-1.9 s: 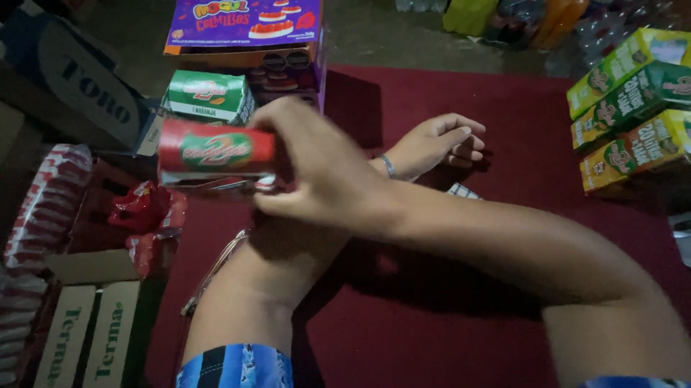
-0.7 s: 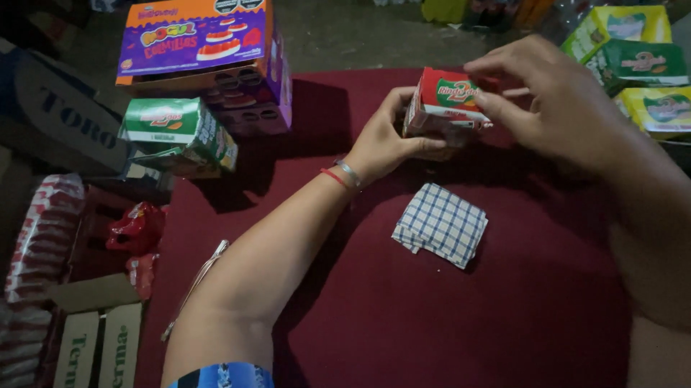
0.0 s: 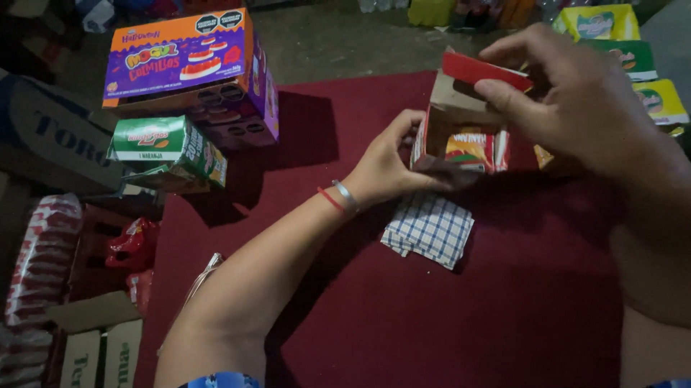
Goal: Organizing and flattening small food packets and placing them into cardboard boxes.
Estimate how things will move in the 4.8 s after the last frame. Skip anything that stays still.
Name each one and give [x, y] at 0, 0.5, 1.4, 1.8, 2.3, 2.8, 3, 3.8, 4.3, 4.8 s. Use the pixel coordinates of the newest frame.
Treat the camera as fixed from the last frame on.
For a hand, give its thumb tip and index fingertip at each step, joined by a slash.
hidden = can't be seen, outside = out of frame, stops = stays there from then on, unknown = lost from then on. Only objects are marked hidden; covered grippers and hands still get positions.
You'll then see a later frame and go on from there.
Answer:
red cardboard drink-mix box: [462, 140] [488, 176] [455, 348] [452, 345] [449, 352] [452, 353] [466, 366] [458, 346] stops
red drink-mix packet: hidden hidden hidden hidden hidden [449, 371] [482, 298] [439, 130] [424, 134] [428, 92]
left hand: [449, 188]/[439, 121] [471, 229]/[469, 158] [394, 367]/[414, 301] [394, 342]/[377, 293] [403, 375]/[483, 335] [401, 387]/[483, 350] outside/[484, 348] [427, 116]/[431, 119] [410, 109]/[417, 110] [400, 105]/[395, 96]
right hand: [483, 95]/[490, 54] [491, 208]/[481, 183] [464, 353]/[461, 336] [446, 357]/[430, 330] [436, 362]/[451, 355] [493, 352]/[495, 353] [538, 312]/[481, 276] [448, 108]/[445, 92] [427, 103]/[433, 101] [447, 87]/[451, 85]

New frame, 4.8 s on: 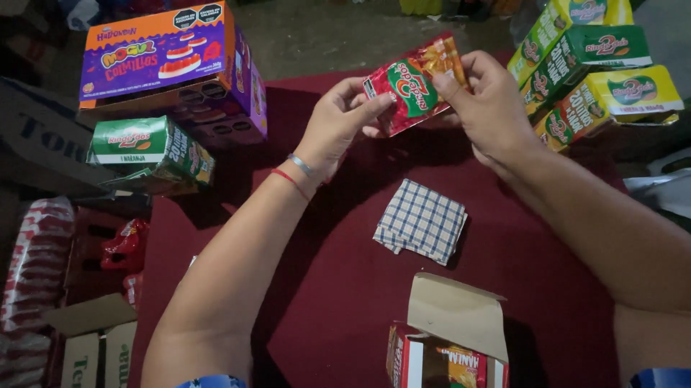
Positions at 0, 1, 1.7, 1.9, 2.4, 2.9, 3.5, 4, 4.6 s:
red drink-mix packet: [416, 84] [366, 102] [321, 95] [311, 96] [291, 98] [291, 98] [293, 99] [292, 105] [292, 105]
red drink-mix packet: [461, 366] [461, 366] [461, 366] [461, 366] hidden hidden hidden [430, 133] [424, 126]
left hand: [388, 98]/[383, 88] [346, 78]/[348, 75] [359, 113]/[354, 83] [353, 124]/[341, 97] [348, 120]/[317, 93] [349, 115]/[312, 85] [351, 116]/[316, 82] [385, 104]/[422, 102] [414, 132]/[410, 127]
right hand: [435, 78]/[440, 76] [389, 142]/[394, 144] [406, 205]/[401, 195] [422, 238]/[414, 230] [447, 370]/[445, 362] [435, 353]/[454, 358] outside/[472, 386] [435, 127]/[420, 86] [423, 102]/[436, 83]

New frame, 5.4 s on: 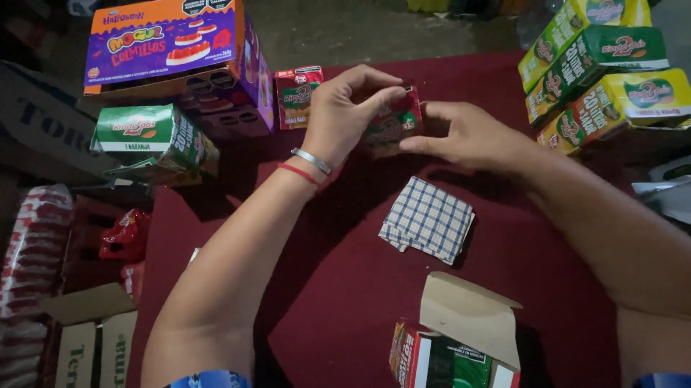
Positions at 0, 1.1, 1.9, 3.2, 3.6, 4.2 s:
red drink-mix packet: [393, 122] [365, 118] [342, 95] stops
left hand: [404, 94]/[401, 87] [329, 109]/[312, 75] [341, 106]/[321, 67] [339, 108]/[326, 71] [378, 105]/[371, 68] [493, 249]/[517, 241]
right hand: [406, 145]/[402, 131] [368, 138]/[361, 104] [348, 110]/[337, 73] outside/[508, 384] unknown

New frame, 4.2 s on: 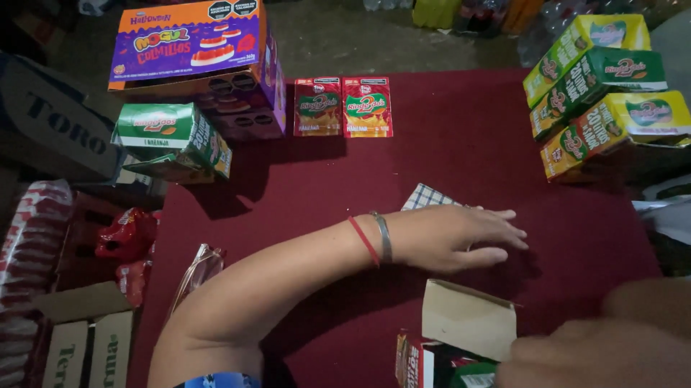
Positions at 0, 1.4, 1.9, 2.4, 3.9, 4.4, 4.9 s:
green drink-mix packet: hidden [436, 113] [434, 135] [425, 109] [411, 109] [418, 104] [418, 104]
left hand: [501, 255]/[524, 249] [441, 130]/[429, 122] [399, 134]/[395, 131] [392, 138]/[382, 100] [393, 137]/[382, 91] [480, 186]/[500, 153] [406, 375]/outside

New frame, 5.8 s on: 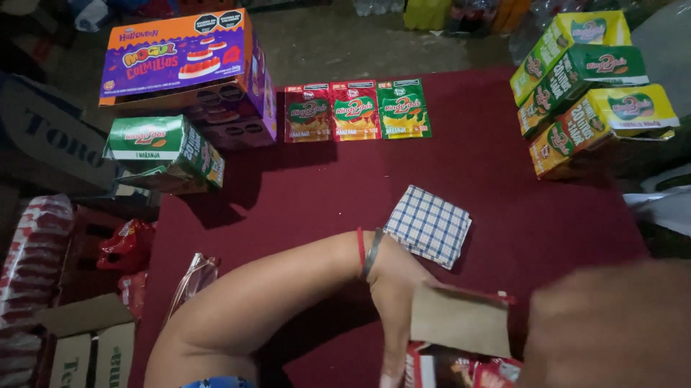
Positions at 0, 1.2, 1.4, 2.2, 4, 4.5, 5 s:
red cardboard drink-mix box: [459, 361] [452, 361] [452, 361] [452, 361] [442, 350] [437, 365] [421, 384]
blue and white checkered cloth: [429, 225] [429, 225] [429, 225] [429, 225] [472, 268] [460, 299] [443, 313]
red drink-mix packet: [497, 374] [461, 119] [459, 126] [451, 104] stops
left hand: [387, 379]/outside [433, 159]/[432, 163] [412, 159]/[416, 141] [423, 163]/[412, 128] [469, 253]/[492, 225] [418, 320]/[456, 309] [432, 349]/[464, 358]
right hand: [551, 379]/[585, 384] [463, 93]/[452, 82] [460, 100]/[473, 66] [449, 126]/[444, 95] [448, 361]/[460, 378] [436, 244]/[436, 239] [670, 366]/[639, 361]

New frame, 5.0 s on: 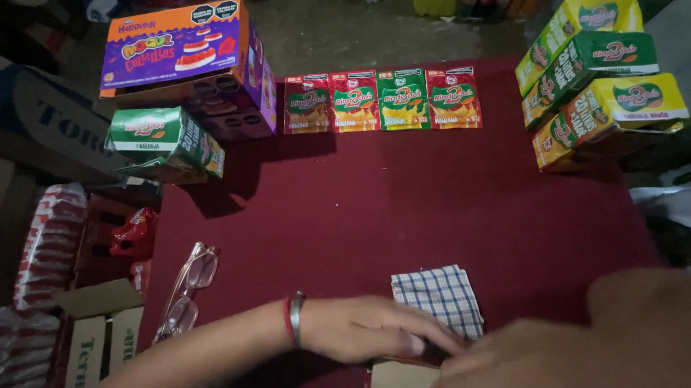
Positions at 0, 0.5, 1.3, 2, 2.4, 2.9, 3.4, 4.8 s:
red cardboard drink-mix box: [410, 377] [421, 373] [421, 373] [421, 373] [421, 373] [421, 373] [421, 373] [417, 354]
red drink-mix packet: hidden [375, 183] [368, 186] [325, 177] [317, 187] [317, 155] [308, 144] [304, 144]
left hand: [423, 343]/[456, 353] [331, 203]/[354, 181] [357, 198]/[350, 185] [289, 156]/[298, 157] [308, 152]/[309, 149] [305, 132]/[315, 118] [344, 183]/[328, 144] outside/[409, 329]
right hand: [654, 369]/[626, 362] [395, 179]/[399, 170] [364, 132]/[371, 144] [357, 197]/[357, 196] [339, 209]/[354, 219] [341, 218]/[356, 226] [343, 215]/[348, 223] [455, 374]/[431, 367]

